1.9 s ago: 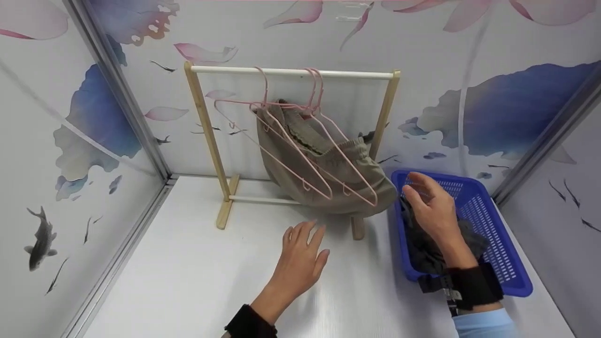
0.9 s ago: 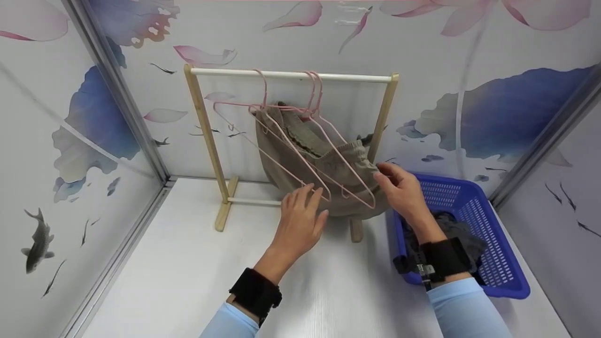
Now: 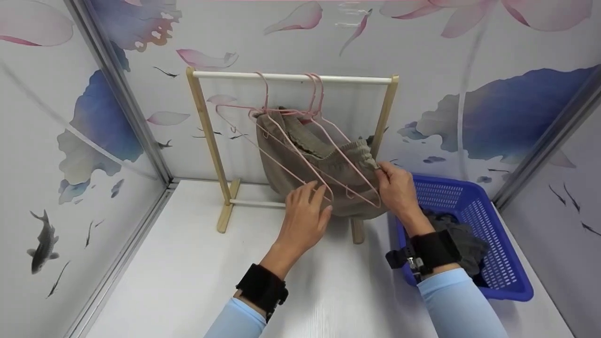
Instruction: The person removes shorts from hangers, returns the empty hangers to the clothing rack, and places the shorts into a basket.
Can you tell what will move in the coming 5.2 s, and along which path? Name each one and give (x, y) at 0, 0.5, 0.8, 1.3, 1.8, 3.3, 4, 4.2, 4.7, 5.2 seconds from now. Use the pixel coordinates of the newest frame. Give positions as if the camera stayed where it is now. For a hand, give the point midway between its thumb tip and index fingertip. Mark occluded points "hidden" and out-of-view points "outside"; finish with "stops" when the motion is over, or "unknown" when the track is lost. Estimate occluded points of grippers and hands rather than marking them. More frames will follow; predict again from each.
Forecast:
khaki shorts: (322, 169) (326, 168) (336, 167) (346, 172) (350, 184) (340, 220) (331, 232) (326, 234) (318, 243) (310, 249)
pink wire hanger: (317, 140) (328, 136) (342, 131) (357, 136) (363, 155) (351, 191) (339, 213) (332, 218) (317, 232) (310, 241)
left hand: (332, 196) (332, 199) (328, 201) (314, 209) (305, 222) (306, 242) (302, 250) (300, 251) (289, 247) (278, 236)
right hand: (379, 172) (393, 169) (403, 168) (418, 180) (421, 197) (404, 236) (393, 247) (389, 253) (380, 264) (379, 273)

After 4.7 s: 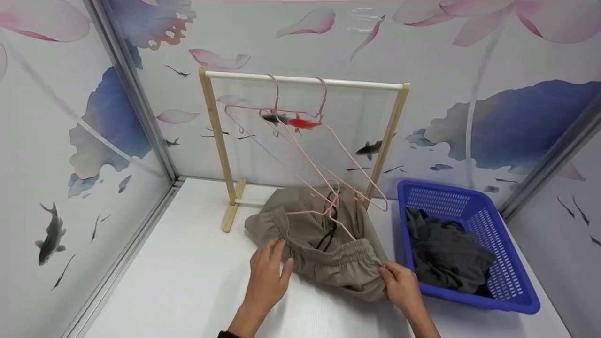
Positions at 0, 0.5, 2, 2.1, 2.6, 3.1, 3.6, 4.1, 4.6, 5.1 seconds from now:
khaki shorts: (322, 246) (315, 252) (312, 252) (312, 252) (311, 254) (312, 256) (315, 255) stops
pink wire hanger: (322, 236) (315, 244) (306, 256) (306, 256) (309, 258) (314, 260) (322, 265) stops
left hand: (293, 249) (283, 238) (270, 239) (269, 241) (272, 242) (282, 238) (290, 239) (293, 241) (282, 240) (273, 237)
right hand: (384, 270) (382, 279) (379, 275) (380, 275) (377, 276) (359, 266) (350, 266) (354, 269) stops

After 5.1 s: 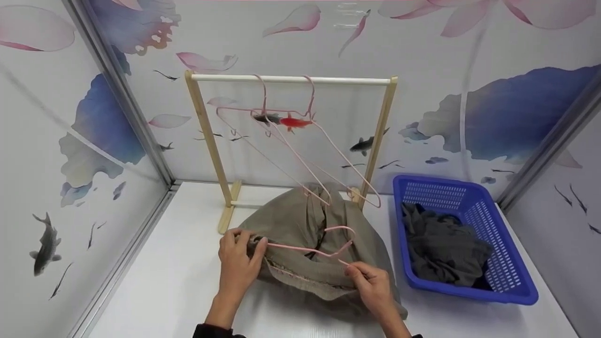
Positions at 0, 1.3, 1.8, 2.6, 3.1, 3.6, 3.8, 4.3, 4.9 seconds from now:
pink wire hanger: (319, 267) (320, 264) (322, 264) (332, 265) (336, 264) (339, 261) (341, 259) (342, 261) (344, 256)
left hand: (268, 238) (246, 233) (245, 234) (254, 228) (253, 227) (258, 227) (262, 232) (266, 249) (264, 250)
right hand: (351, 270) (352, 269) (350, 264) (360, 262) (362, 262) (366, 259) (370, 257) (368, 257) (374, 253)

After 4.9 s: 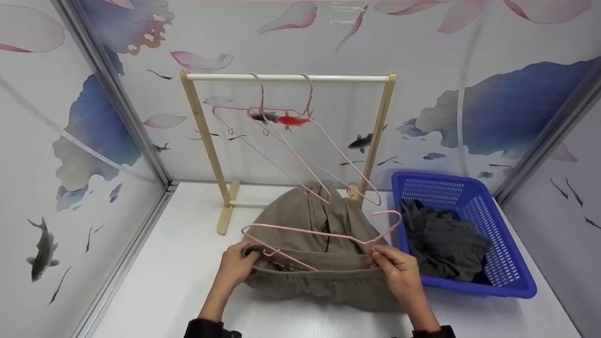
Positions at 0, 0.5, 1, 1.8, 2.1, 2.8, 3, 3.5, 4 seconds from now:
pink wire hanger: (345, 254) (340, 244) (344, 235) (343, 231) (341, 230) (330, 236) (328, 236) (316, 228) (315, 224)
left hand: (264, 250) (272, 248) (278, 243) (294, 239) (302, 227) (318, 211) (317, 215) (302, 208) (298, 203)
right hand: (374, 251) (371, 243) (371, 233) (370, 226) (366, 226) (356, 233) (356, 234) (367, 242) (385, 246)

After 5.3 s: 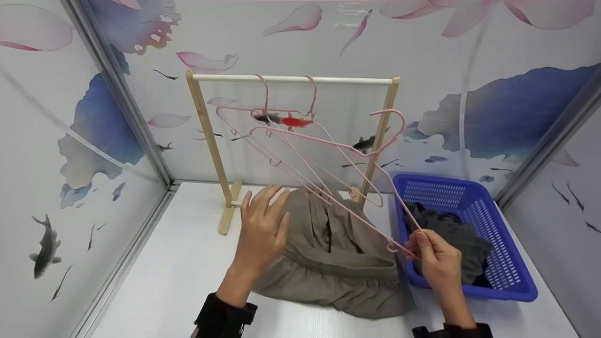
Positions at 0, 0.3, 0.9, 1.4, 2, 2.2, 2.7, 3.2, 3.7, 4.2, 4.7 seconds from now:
pink wire hanger: (349, 177) (366, 168) (373, 164) (355, 162) (339, 149) (334, 142) (320, 136) (308, 137) (305, 144) stops
left hand: (293, 202) (293, 204) (290, 210) (287, 213) (284, 214) (283, 215) (282, 216) (280, 217) (281, 218) (283, 221) (289, 228)
right hand: (417, 236) (422, 233) (423, 231) (413, 223) (400, 206) (397, 199) (383, 188) (370, 182) (365, 185) (368, 190) (383, 202)

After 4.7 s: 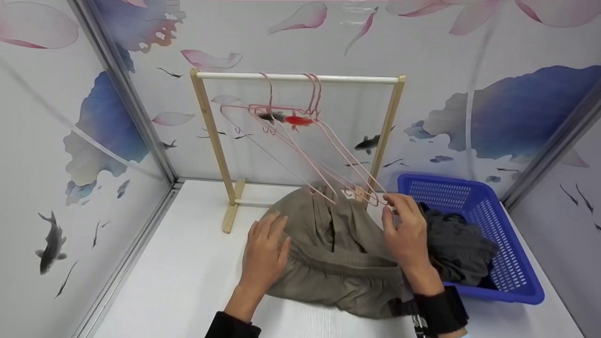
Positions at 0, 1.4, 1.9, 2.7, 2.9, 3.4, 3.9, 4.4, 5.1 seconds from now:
left hand: (292, 227) (295, 238) (293, 238) (290, 240) (290, 239) (290, 242) (293, 248) stops
right hand: (388, 202) (354, 261) (346, 264) (333, 256) (329, 257) (329, 252) (329, 253) (331, 260) (349, 263)

